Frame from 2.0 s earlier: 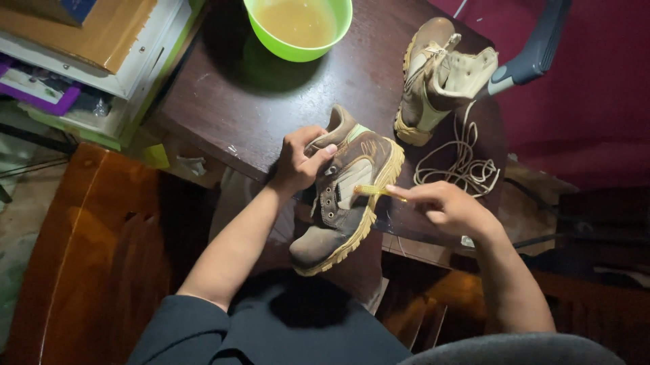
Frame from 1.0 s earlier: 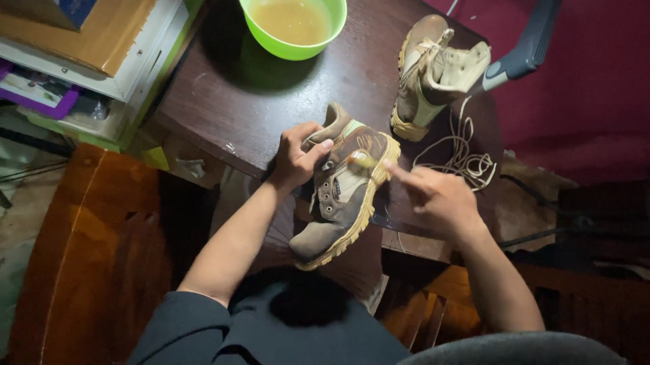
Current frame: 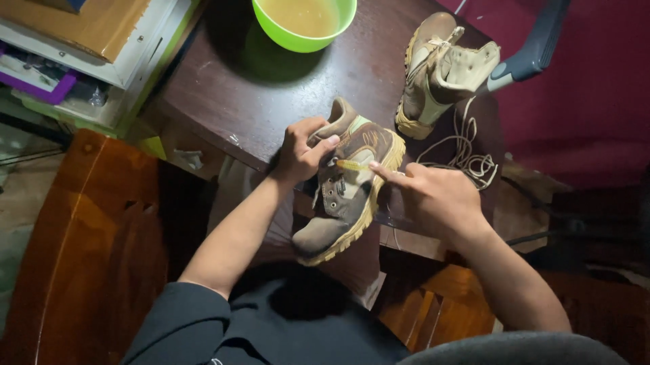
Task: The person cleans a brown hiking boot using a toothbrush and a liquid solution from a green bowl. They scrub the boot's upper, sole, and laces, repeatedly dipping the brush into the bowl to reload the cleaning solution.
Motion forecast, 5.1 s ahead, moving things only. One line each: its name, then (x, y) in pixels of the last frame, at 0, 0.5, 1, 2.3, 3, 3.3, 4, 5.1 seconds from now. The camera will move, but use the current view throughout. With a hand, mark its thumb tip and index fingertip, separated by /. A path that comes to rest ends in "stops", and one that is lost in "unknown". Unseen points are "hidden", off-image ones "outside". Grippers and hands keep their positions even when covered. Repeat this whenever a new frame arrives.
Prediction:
yellow toothbrush: (362, 167) (368, 166) (392, 153) (395, 159) (391, 173) (373, 200) (402, 179) (397, 172)
right hand: (414, 196)/(377, 170) (417, 199)/(380, 170) (432, 193)/(404, 156) (435, 201)/(405, 167) (453, 199)/(401, 173) (435, 224)/(388, 193) (465, 219)/(417, 181) (451, 202)/(408, 177)

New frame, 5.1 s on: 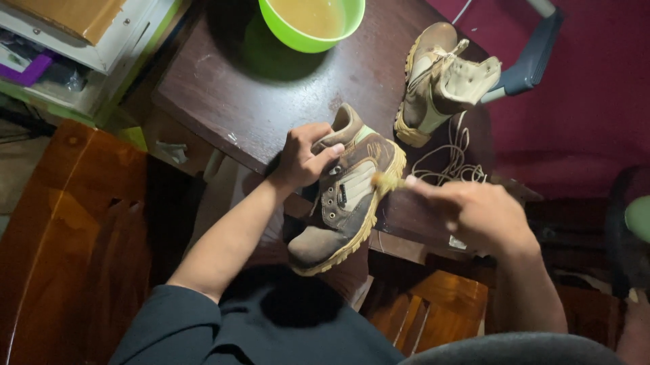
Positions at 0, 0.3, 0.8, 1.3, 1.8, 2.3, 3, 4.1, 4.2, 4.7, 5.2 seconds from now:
yellow toothbrush: (397, 182) (391, 200) (384, 184) (372, 188) (366, 191) (393, 164) (370, 186) (386, 179) (386, 178) (384, 172) (365, 202)
right hand: (450, 215)/(409, 188) (451, 226)/(404, 200) (428, 220)/(394, 187) (411, 217)/(381, 191) (404, 222)/(372, 196) (429, 214)/(407, 177) (406, 222)/(379, 195) (418, 214)/(389, 181) (417, 215)/(394, 183) (420, 205)/(396, 179) (406, 230)/(376, 203)

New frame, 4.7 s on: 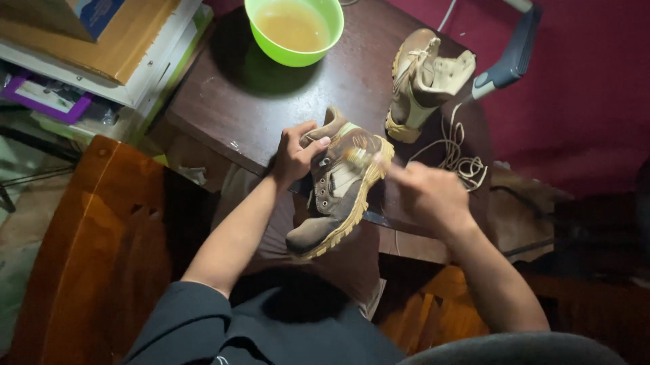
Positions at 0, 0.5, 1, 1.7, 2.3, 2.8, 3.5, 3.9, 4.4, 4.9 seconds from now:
brown unlaced hiking boot: (340, 186) (340, 186) (341, 185) (340, 185) (340, 186) (341, 186) (334, 181) (364, 178) (371, 169) (294, 182)
yellow toothbrush: (370, 160) (356, 192) (359, 190) (371, 160) (372, 168) (387, 141) (389, 141) (463, 162) (388, 261) (394, 160)
left hand: (327, 138)/(315, 147) (328, 139)/(314, 148) (328, 138)/(316, 147) (328, 138)/(315, 146) (328, 138)/(314, 146) (329, 138)/(317, 146) (351, 125)/(344, 134) (384, 152)/(351, 143) (355, 177)/(357, 160) (237, 192)/(218, 198)
right hand: (407, 188)/(381, 165) (399, 216)/(366, 191) (399, 213)/(370, 186) (406, 192)/(378, 163) (403, 201)/(373, 170) (420, 179)/(396, 144) (382, 155)/(379, 142) (412, 182)/(437, 155) (349, 229)/(384, 216) (375, 197)/(399, 174)

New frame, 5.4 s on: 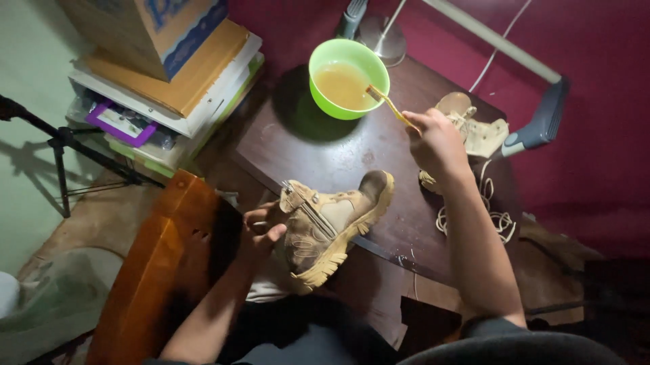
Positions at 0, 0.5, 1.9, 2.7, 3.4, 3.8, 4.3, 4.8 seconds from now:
brown unlaced hiking boot: (332, 227) (336, 229) (354, 222) (352, 217) (353, 217) (354, 218) (353, 216) (364, 210)
yellow toothbrush: (393, 108) (365, 91) (381, 93) (386, 74) (371, 89) (383, 83) (378, 83) (410, 173)
left hand: (287, 224)/(274, 230) (289, 225)/(270, 214) (324, 236)/(315, 209) (330, 230)/(300, 231) (334, 230)/(305, 231) (333, 229)/(305, 225) (330, 227)/(303, 215) (337, 223)/(318, 207)
right hand: (410, 130)/(402, 117) (379, 94)/(376, 93) (395, 110)/(398, 100) (396, 99)/(399, 88) (386, 114)/(381, 100) (393, 106)/(391, 85) (391, 110)/(385, 88) (434, 216)/(415, 180)

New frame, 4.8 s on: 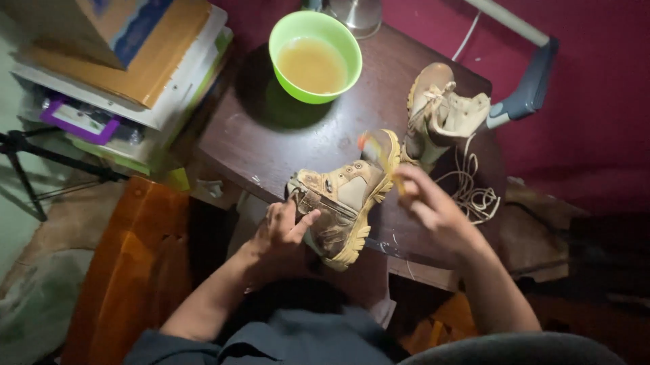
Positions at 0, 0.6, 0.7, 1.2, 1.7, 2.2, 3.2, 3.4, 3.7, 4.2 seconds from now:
brown unlaced hiking boot: (343, 199) (345, 206) (345, 207) (347, 208) (347, 208) (346, 207) (347, 204) (348, 204) (348, 203) (353, 209)
yellow toothbrush: (384, 162) (367, 208) (360, 216) (360, 216) (364, 209) (353, 225) (382, 200) (359, 218) (361, 206) (352, 217)
left hand: (316, 214)/(296, 198) (314, 219)/(304, 202) (312, 222)/(303, 210) (312, 223)/(299, 225) (313, 224)/(294, 226) (314, 213)/(306, 198) (320, 202)/(316, 191) (321, 203)/(312, 188) (326, 201)/(317, 185) (321, 206)/(315, 189)
right hand: (411, 206)/(390, 169) (396, 234)/(377, 212) (392, 244)/(369, 220) (394, 253)/(372, 217) (399, 241)/(376, 212) (386, 250)/(365, 226) (419, 223)/(392, 201) (401, 240)/(370, 217) (405, 227)/(375, 210) (397, 239)/(364, 221)

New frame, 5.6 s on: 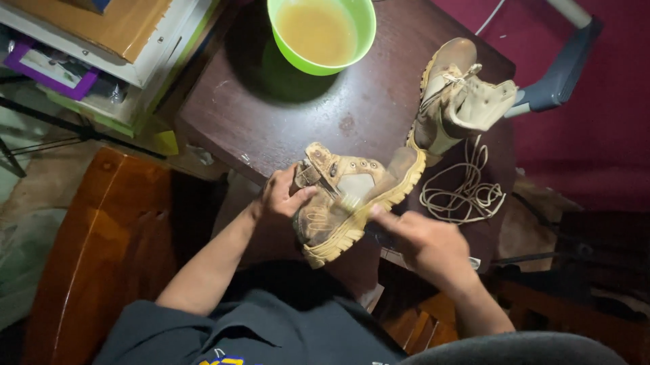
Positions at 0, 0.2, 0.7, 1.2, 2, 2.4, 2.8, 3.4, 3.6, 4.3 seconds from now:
yellow toothbrush: (364, 208) (359, 201) (368, 188) (386, 189) (358, 202) (367, 190) (362, 188) (357, 204) (363, 198) (357, 212)
left hand: (322, 190)/(316, 183) (319, 192)/(312, 187) (326, 193)/(317, 188) (315, 192)/(310, 193) (324, 191)/(315, 183) (321, 190)/(315, 182) (318, 194)/(312, 189) (311, 197)/(305, 196) (311, 197)/(310, 190) (311, 198)/(309, 195)
right hand: (406, 241)/(373, 213) (396, 237)/(365, 207) (401, 230)/(376, 198) (402, 232)/(397, 196) (388, 247)/(363, 210) (397, 231)/(373, 198) (390, 227)/(368, 195) (398, 261)/(368, 211) (396, 248)/(375, 204) (388, 263)/(370, 223)

